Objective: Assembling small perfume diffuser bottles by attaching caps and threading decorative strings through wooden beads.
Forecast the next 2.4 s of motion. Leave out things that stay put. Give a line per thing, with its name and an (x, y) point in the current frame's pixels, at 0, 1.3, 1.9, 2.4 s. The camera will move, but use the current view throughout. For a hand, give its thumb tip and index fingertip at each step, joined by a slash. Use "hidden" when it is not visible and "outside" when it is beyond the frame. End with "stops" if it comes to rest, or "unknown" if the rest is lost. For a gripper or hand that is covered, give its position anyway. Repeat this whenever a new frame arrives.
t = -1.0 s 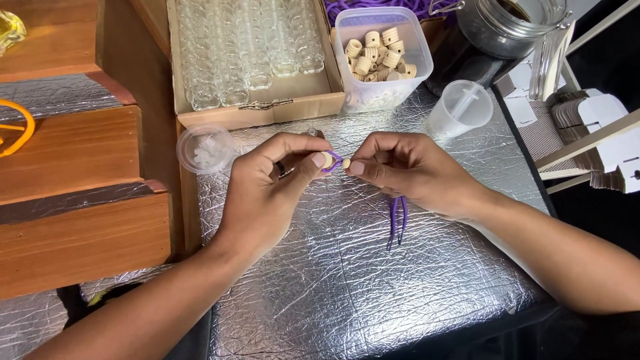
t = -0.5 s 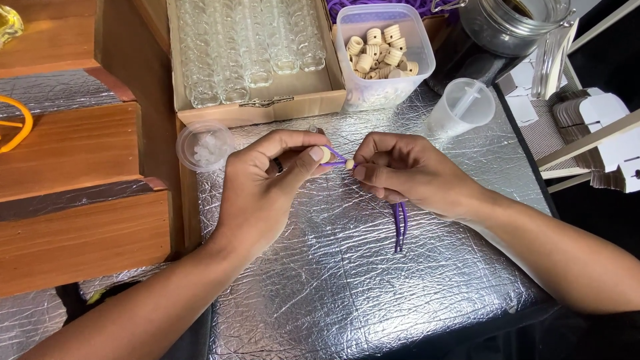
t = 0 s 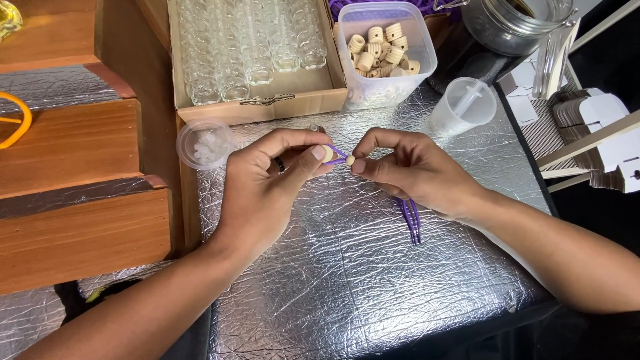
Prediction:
round wooden cap: (326, 153) (355, 157) (370, 172) (374, 171)
small wooden bead: (350, 160) hidden (353, 174) (360, 172)
purple string: (408, 208) (358, 209) (345, 213) (343, 208)
left hand: (327, 157)/(331, 143) (342, 172)/(346, 172) (344, 182)/(348, 180) (343, 181)/(347, 179)
right hand: (358, 172)/(356, 173) (357, 177)/(359, 147) (353, 188)/(349, 173) (357, 181)/(355, 167)

